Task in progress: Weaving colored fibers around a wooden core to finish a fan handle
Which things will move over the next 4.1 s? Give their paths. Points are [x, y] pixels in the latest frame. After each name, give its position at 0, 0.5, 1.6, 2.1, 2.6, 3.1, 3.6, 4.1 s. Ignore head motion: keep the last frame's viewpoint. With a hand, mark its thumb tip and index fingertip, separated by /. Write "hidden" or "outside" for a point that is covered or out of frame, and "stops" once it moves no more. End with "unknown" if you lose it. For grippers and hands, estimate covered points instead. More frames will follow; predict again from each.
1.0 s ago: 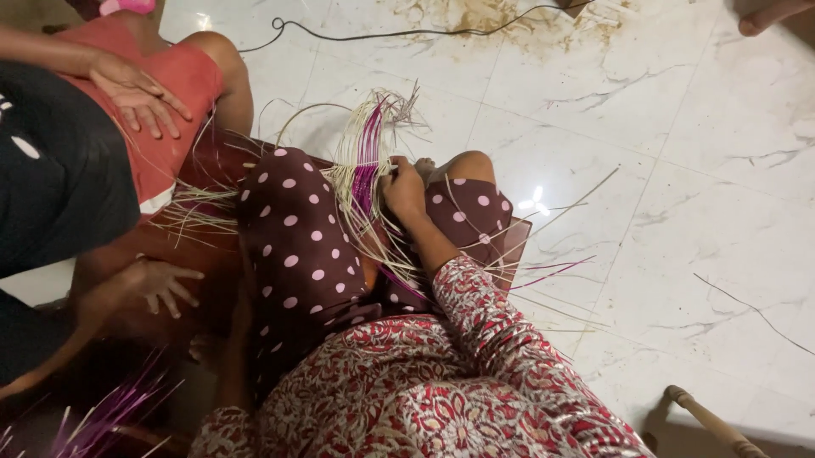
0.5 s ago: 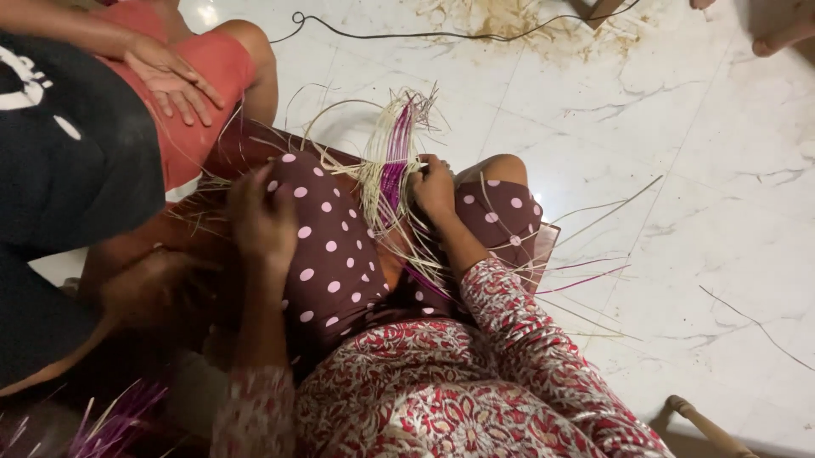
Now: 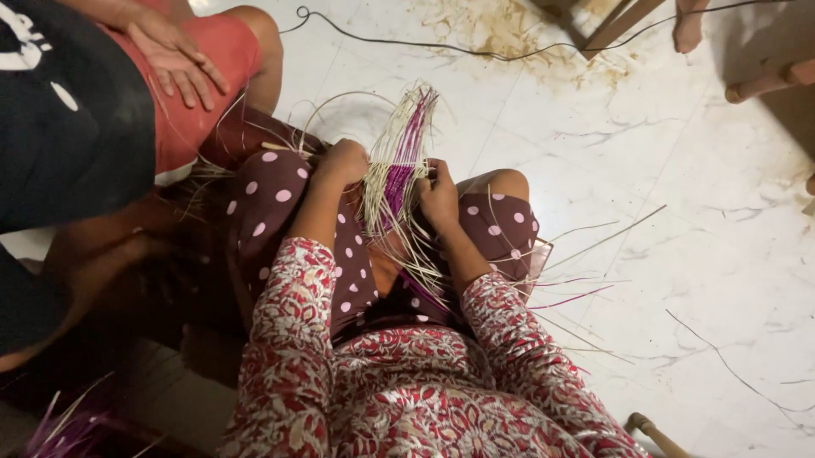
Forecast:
single cream fiber strand: hidden hidden hidden [249, 163] [344, 139] [373, 174] [377, 162] [386, 166]
left hand: [361, 165]/[362, 169] [361, 163]/[357, 163] [264, 172]/[274, 186] [285, 176]/[281, 182] [356, 147]/[354, 141] [390, 182]/[382, 175] [387, 177]/[385, 170] [388, 174]/[383, 175]
right hand: [423, 181]/[424, 164] [420, 182]/[422, 166] [418, 184]/[425, 167] [419, 184]/[426, 168] [420, 185]/[427, 170] [426, 187]/[431, 174] [426, 188]/[429, 174] [393, 163]/[397, 160]

